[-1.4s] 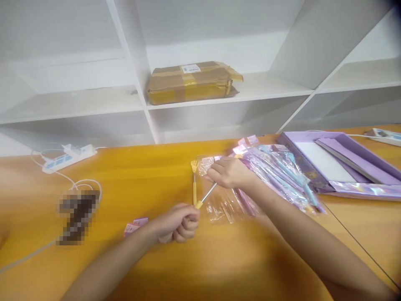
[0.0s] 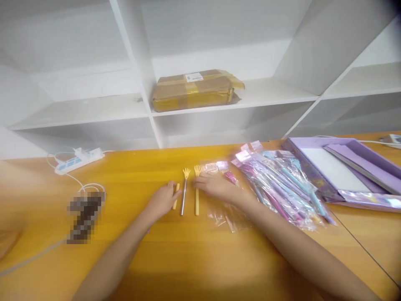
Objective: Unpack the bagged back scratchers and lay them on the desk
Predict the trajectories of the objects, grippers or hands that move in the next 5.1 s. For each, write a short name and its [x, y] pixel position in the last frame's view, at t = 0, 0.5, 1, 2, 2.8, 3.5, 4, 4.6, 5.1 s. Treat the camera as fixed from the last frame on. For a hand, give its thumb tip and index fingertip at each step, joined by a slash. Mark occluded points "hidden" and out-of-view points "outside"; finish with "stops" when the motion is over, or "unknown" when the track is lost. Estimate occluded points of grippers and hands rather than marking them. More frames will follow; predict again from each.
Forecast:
yellow back scratcher with metal shaft: [185, 190] [185, 190] [185, 190] [185, 190] [185, 190] [185, 190] [185, 190] [185, 190] [209, 180]
yellow back scratcher with metal shaft: [197, 185] [200, 190] [214, 197] [189, 196] [197, 192] [197, 192] [197, 192] [197, 192] [207, 187]
yellow handle sleeve: [176, 196] [203, 188] stops
yellow handle sleeve: [197, 202] [193, 196] [196, 216] [169, 192] [196, 181] stops
pink back scratcher with metal shaft: [234, 182] [234, 182] [234, 182] [234, 182] [237, 191] [250, 179] [259, 175] stops
clear plastic bag: [216, 209] [216, 209] [216, 209] [216, 209] [216, 209] [216, 209] [216, 209] [215, 194] [231, 183]
clear plastic bag: [235, 213] [235, 213] [235, 213] [235, 213] [235, 213] [235, 213] [235, 213] [230, 202] [241, 186]
left hand: [178, 190]/[175, 189] [188, 201]/[189, 205] [205, 215]/[195, 233] [171, 187]/[170, 189] [188, 202]/[185, 187] [191, 202]/[192, 187] [198, 211]/[191, 190] [190, 217]/[194, 190] [212, 206]/[210, 181]
right hand: [201, 185]/[195, 188] [202, 188]/[205, 192] [199, 198]/[211, 204] [185, 191]/[192, 189] [235, 221]/[233, 212] [245, 186]/[246, 173] [258, 180]/[257, 168] [208, 212]/[205, 192] [228, 188]/[222, 175]

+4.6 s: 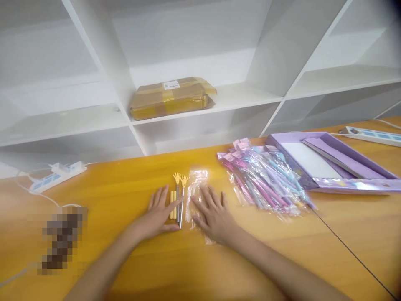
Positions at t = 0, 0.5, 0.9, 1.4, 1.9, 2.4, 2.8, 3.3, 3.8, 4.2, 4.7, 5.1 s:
yellow back scratcher with metal shaft: [178, 197] [187, 185] [189, 187] [188, 177] stops
yellow back scratcher with metal shaft: [182, 200] [192, 192] [194, 193] [194, 182] stops
pink back scratcher with metal shaft: [236, 176] [236, 176] [236, 176] [236, 176] [236, 176] [236, 176] [236, 176] [236, 176] [242, 178] [193, 212] [175, 248] [173, 248]
clear plastic bag: [195, 199] [211, 186] [212, 186] [212, 181] [213, 179] [208, 185] [206, 186] [207, 176] stops
clear plastic bag: [206, 207] [219, 188] [221, 189] [220, 185] [220, 182] [213, 184] [212, 186] [213, 182] stops
clear plastic bag: hidden hidden hidden hidden hidden hidden hidden hidden [245, 182] [194, 214] [174, 257] [172, 256]
pink label card: [115, 249] [115, 249] [115, 249] [115, 249] [115, 249] [115, 249] [136, 215] [149, 183] [151, 181] stops
purple-pink label card: [125, 242] [125, 242] [125, 242] [125, 242] [125, 242] [125, 242] [141, 211] [154, 183] [155, 184] stops
pink label card: hidden hidden hidden hidden hidden hidden hidden hidden hidden [178, 194] [184, 206] [186, 211]
left hand: [175, 225]/[179, 196] [198, 211]/[195, 186] [201, 223]/[197, 188] [201, 205]/[198, 185] [209, 206]/[210, 192] [124, 277]/[114, 249] [149, 234]/[145, 213] [159, 192]/[157, 184] [161, 193]/[160, 181] [184, 210]/[188, 197] [188, 213]/[191, 225] [191, 220]/[195, 235]
right hand: [193, 217]/[190, 197] [212, 191]/[206, 179] [211, 191]/[205, 181] [206, 193]/[203, 178] [206, 180]/[209, 167] [211, 187]/[207, 173] [218, 186]/[213, 172] [244, 180]/[249, 173] [256, 179]/[255, 179] [209, 233]/[202, 199] [189, 213]/[187, 205] [194, 214]/[192, 215]

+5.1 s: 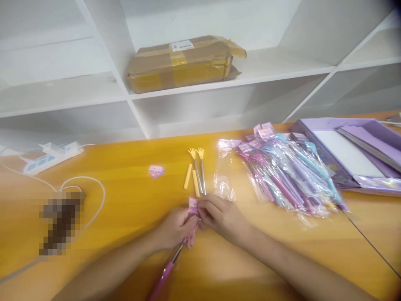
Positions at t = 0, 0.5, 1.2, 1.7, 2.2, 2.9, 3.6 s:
pink back scratcher with metal shaft: [179, 249] [171, 248] [169, 249] [172, 245] [166, 241] [161, 254] [168, 222]
pink handle sleeve: [162, 282] [151, 272] [144, 270] [148, 268] [142, 263] [135, 267] [157, 265]
clear plastic bag: [177, 254] [169, 251] [166, 251] [167, 248] [163, 244] [168, 250] [159, 236]
pink label card: [194, 205] [198, 210] [200, 214] [206, 200] [208, 216] [203, 198] [156, 174]
left hand: [199, 215]/[202, 230] [198, 213]/[199, 229] [201, 221]/[199, 238] [199, 219]/[206, 223] [192, 216]/[198, 225] [195, 243]/[205, 255] [178, 186]/[178, 192]
right hand: [203, 209]/[199, 209] [210, 202]/[205, 201] [212, 203]/[205, 212] [206, 190]/[207, 194] [185, 184]/[183, 189] [189, 191]/[194, 192] [193, 167]/[189, 173]

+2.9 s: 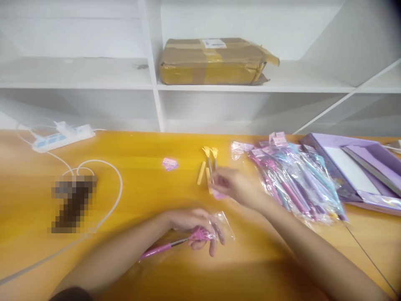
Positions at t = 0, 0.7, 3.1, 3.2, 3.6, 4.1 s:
pink back scratcher with metal shaft: [180, 242] [185, 213] [264, 253] [260, 246] [229, 197] [233, 197]
pink handle sleeve: [155, 251] [176, 252] [227, 244] [225, 240] [214, 221] [207, 201]
clear plastic bag: [185, 239] [181, 224] [260, 172] [252, 172] [255, 174] [255, 174]
pink label card: [219, 194] [171, 167] stops
left hand: [215, 235]/[223, 246] [198, 180]/[198, 186] [217, 245]/[203, 250] [216, 243]/[204, 249] [214, 239]/[207, 234] [202, 204]/[206, 206]
right hand: [208, 186]/[212, 187] [219, 163]/[210, 169] [261, 140]/[256, 142] [250, 147]/[246, 145] [248, 147]/[249, 136] [236, 190]/[231, 201]

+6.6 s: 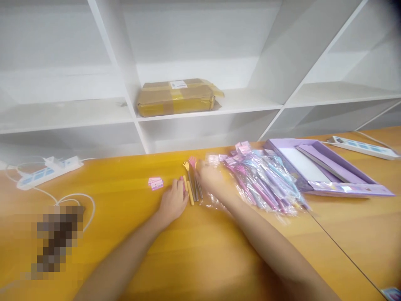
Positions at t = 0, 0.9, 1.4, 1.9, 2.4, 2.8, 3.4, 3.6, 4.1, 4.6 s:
pink back scratcher with metal shaft: [196, 176] [205, 172] stops
purple back scratcher: hidden hidden [220, 210] [169, 230] [174, 247] [176, 247] [178, 248] [174, 246] stops
clear plastic bag: hidden hidden [218, 204] [170, 227] [175, 244] [175, 245] [178, 246] [172, 244] stops
pink label card: hidden hidden [206, 160] [176, 186] [184, 206] [185, 206] [189, 211] stops
left hand: [184, 191]/[184, 184] [181, 190]/[183, 187] [192, 191]/[196, 188] [179, 190]/[181, 199] [192, 224]/[193, 229] [197, 229]/[197, 229] [201, 227]/[197, 233] [197, 217]/[199, 232] [196, 218]/[199, 231] [194, 212]/[200, 226]

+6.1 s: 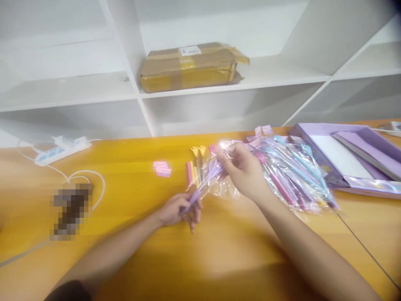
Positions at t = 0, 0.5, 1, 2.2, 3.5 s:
purple back scratcher: [200, 190] [202, 190] [205, 189] [215, 182] [203, 199]
clear plastic bag: [210, 176] [215, 171] [223, 166] [274, 152] hidden
left hand: [193, 207]/[199, 209] [193, 198]/[195, 203] [199, 208]/[199, 206] [192, 191]/[188, 187] [196, 215]/[188, 221]
right hand: [217, 153]/[228, 160] [224, 159]/[230, 164] [228, 156]/[235, 161] [259, 156]/[261, 157] unknown

